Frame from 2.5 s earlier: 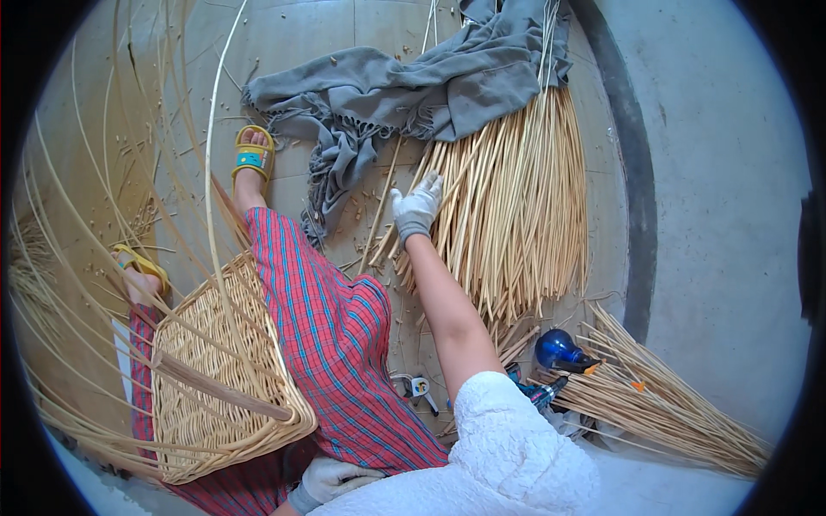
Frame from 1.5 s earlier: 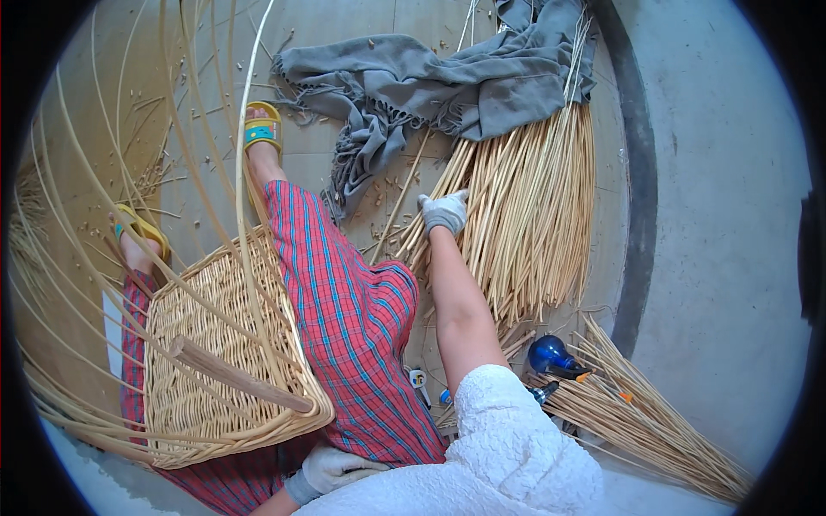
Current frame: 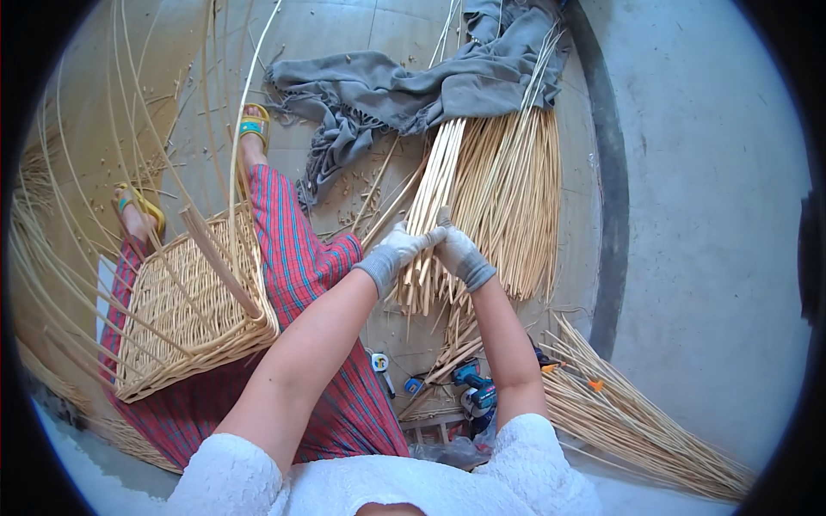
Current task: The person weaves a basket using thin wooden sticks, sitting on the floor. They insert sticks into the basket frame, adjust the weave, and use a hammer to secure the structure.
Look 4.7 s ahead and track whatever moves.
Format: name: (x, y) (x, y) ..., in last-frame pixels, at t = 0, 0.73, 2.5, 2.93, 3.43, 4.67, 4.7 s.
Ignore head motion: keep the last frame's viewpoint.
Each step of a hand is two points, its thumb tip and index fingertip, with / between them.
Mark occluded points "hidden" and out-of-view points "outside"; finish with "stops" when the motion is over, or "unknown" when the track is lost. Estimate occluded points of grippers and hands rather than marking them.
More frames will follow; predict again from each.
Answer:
woven wicker basket: (191, 307) (191, 307) (191, 307) (191, 307) (191, 307) (194, 326) (194, 330)
bundle of willow sticks: (435, 193) (445, 190) (261, 365) (266, 457) (335, 416) (270, 447) (270, 447)
left hand: (440, 235)/(419, 229) (452, 240)/(443, 239) (228, 447)/(203, 411) outside (110, 499)/(104, 489) (182, 397)/(167, 378) (186, 405)/(172, 386)
right hand: (439, 214)/(423, 224) (448, 234)/(446, 213) (383, 250)/(388, 237) (353, 272)/(329, 281) unknown

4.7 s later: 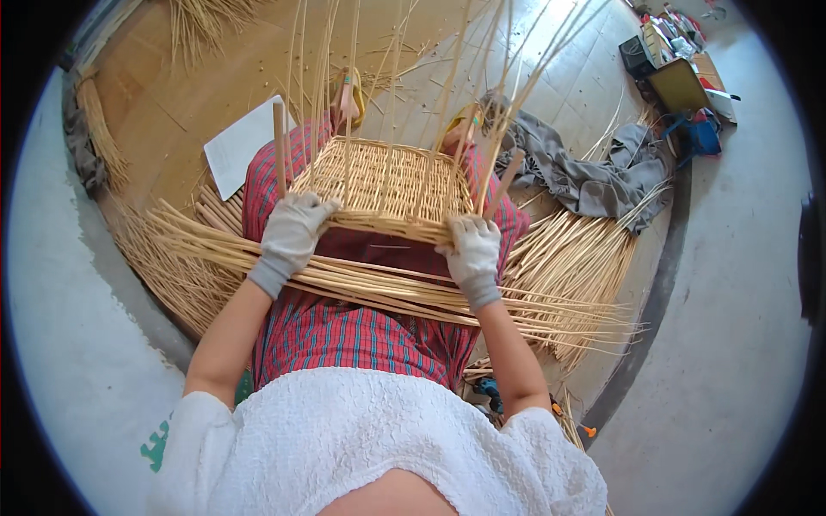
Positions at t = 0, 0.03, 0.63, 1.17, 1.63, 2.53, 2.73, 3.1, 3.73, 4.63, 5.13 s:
thin willow stick: hidden hidden hidden hidden hidden (549, 286) (560, 285) (556, 290) (565, 258) (440, 72) (587, 273)
left hand: (322, 224)/(335, 199) (322, 231)/(335, 207) (443, 256)/(472, 232) (464, 256)/(498, 240) (470, 246)/(499, 227) (389, 270)/(384, 263) (376, 242)/(388, 204) (371, 213)/(371, 223) (410, 215)/(405, 194) (428, 204)/(422, 207) (427, 209)/(422, 209)
right hand: (438, 246)/(447, 214) (438, 253)/(448, 222) (543, 168)/(533, 162) (520, 128)/(523, 127) (510, 175)/(515, 169) (501, 276)/(502, 264) (574, 282)/(577, 274) (575, 287)/(577, 283) (569, 251)/(569, 248) (435, 64)/(448, 46) (577, 263)/(543, 260)

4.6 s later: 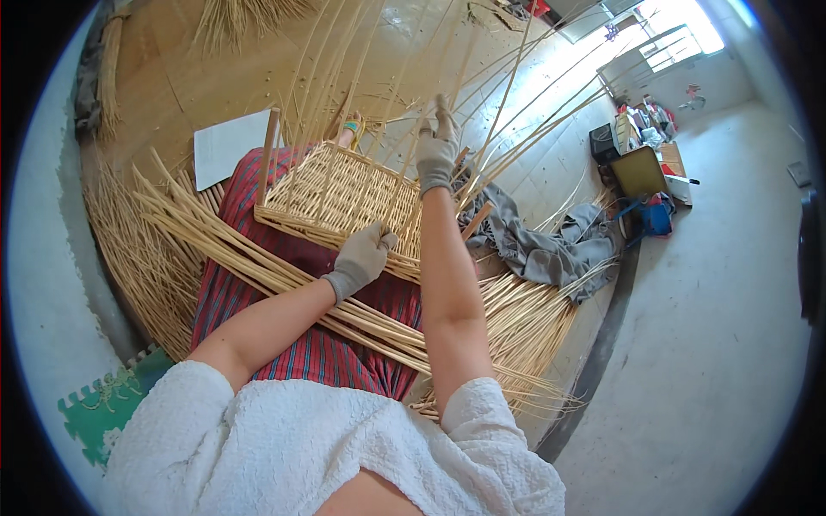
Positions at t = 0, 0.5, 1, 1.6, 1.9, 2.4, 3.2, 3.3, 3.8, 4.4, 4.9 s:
thin willow stick: (432, 123) (530, 316) (528, 307) (567, 321) (543, 314) (543, 314) (543, 314) (543, 314) (543, 314) (530, 313) (519, 259)
thin willow stick: hidden hidden hidden (495, 288) (498, 306) (481, 307) (483, 256) (456, 183) (473, 260) (519, 310) (565, 323)
left hand: (393, 236)/(386, 240) (391, 242)/(386, 241) (401, 264)/(386, 244) (286, 229)/(285, 229) (312, 238)/(320, 208) (333, 219)/(331, 199) (363, 246)/(358, 242) (367, 242)/(358, 242) (372, 236)/(358, 242) (404, 235)/(404, 220) (426, 256)/(418, 258)
right hand: (430, 115)/(445, 102) (522, 308)/(491, 301) (505, 301)/(480, 289) (507, 304)/(500, 294) (538, 324)/(531, 314) (504, 313)/(502, 307) (509, 256)/(508, 242) (481, 177)/(481, 153) (492, 262)/(481, 241) (516, 299)/(514, 297) (493, 245)/(509, 250)

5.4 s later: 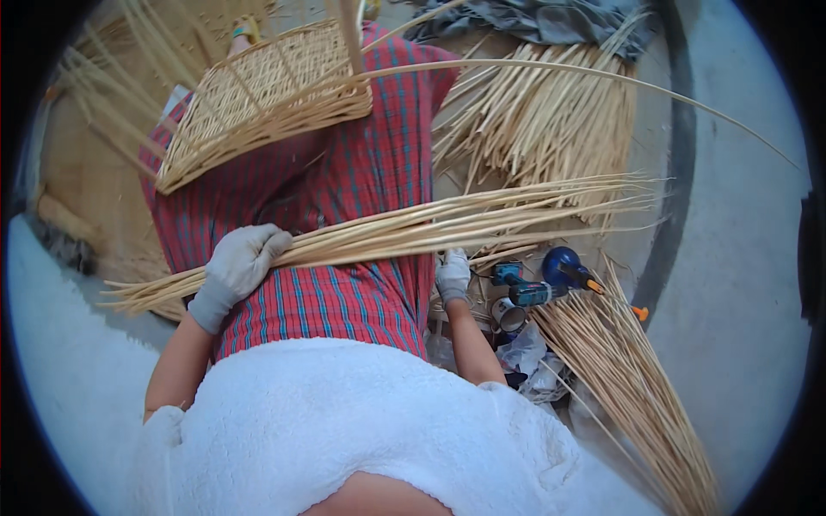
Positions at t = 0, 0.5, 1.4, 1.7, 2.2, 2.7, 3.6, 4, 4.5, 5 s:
woven wicker basket: (268, 103) (268, 103) (268, 103) (268, 103) (268, 103) (268, 103) (241, 101) (237, 102) (242, 97) (235, 97)
bundle of willow sticks: (374, 237) (337, 229) (328, 222) (328, 222) (328, 222) (328, 222) (328, 222) (328, 222) (328, 222) (324, 227)
small tape measure: hidden (479, 253) (237, 40) outside outside (330, 217) (336, 268) stops
thin willow stick: (419, 21) (419, 21) (419, 21) (419, 21) (419, 21) (419, 21) outside (177, 174) outside outside
left hand: (282, 235)/(285, 237) (300, 219)/(302, 211) (128, 152)/(123, 143) (114, 115)/(112, 105) (106, 128)/(113, 111) (252, 124)/(230, 78) (348, 106)/(334, 41) (248, 96)/(248, 69) outside (264, 232)/(266, 230)
right hand: (440, 253)/(445, 246) (470, 255)/(473, 243) (360, 24)/(351, 3) outside outside (326, 214)/(296, 188) (433, 55)/(439, 48) (273, 92)/(282, 42) (342, 53)/(363, 35) (322, 189)/(327, 152)

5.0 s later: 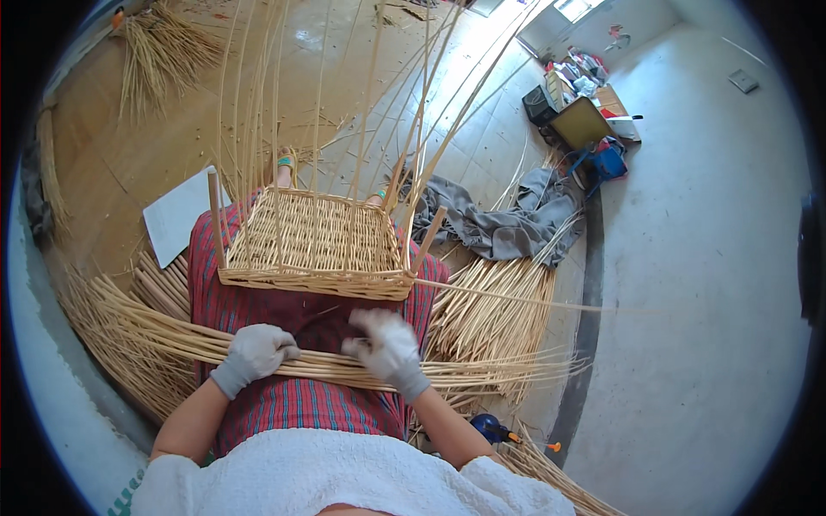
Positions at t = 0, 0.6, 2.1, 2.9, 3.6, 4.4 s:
woven wicker basket: (318, 243) (301, 247) (306, 235) (299, 241) (309, 242) (303, 250)
bundle of willow sticks: (329, 368) (238, 351) stops
thin willow stick: hidden (439, 283) (334, 154) (396, 256) (492, 287) (486, 303)
left hand: (298, 355)/(294, 353) (224, 290)/(226, 285) (305, 243)/(305, 260) (301, 260)/(294, 267) (360, 272)/(354, 276) (361, 268)/(347, 264)
right hand: (359, 341)/(372, 317) (499, 291)/(490, 284) (322, 135)/(327, 124) (380, 257)/(363, 254) (441, 275)/(448, 268) (465, 293)/(464, 282)

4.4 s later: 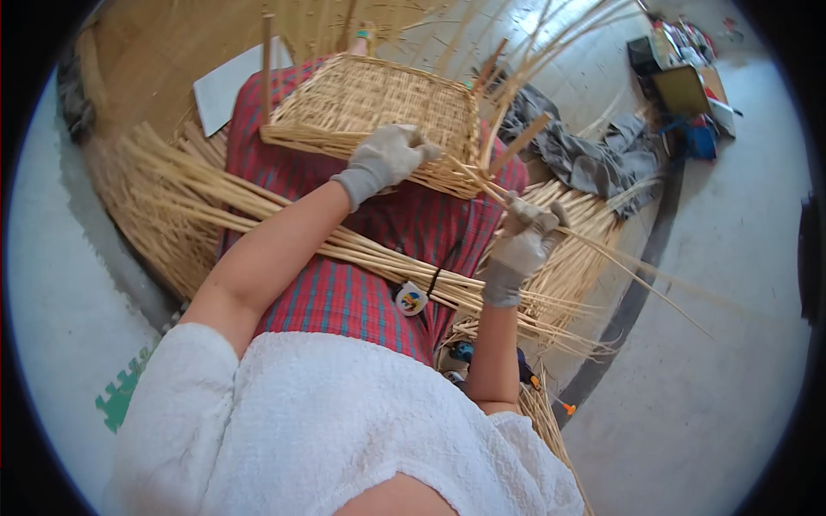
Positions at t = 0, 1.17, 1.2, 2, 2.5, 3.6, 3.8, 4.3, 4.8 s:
thin willow stick: (568, 232) (610, 241) stops
thin willow stick: hidden (461, 195) (459, 198) (462, 183) outside (544, 166) outside (521, 207) (554, 65)
left hand: (441, 151)/(425, 145) (287, 126)/(290, 103) (286, 127)/(288, 103) (328, 115)/(329, 116) (339, 117)/(334, 125) (406, 139)/(400, 143) (412, 132)/(402, 141) (430, 114)/(395, 95) (470, 156)/(470, 157)
right hand: (551, 212)/(552, 200) (504, 208)/(503, 204) (502, 208)/(501, 205) (465, 178)/(473, 177) outside (501, 143)/(514, 138) (471, 43)/(489, 8) (527, 193)/(521, 176) (556, 91)/(562, 92)

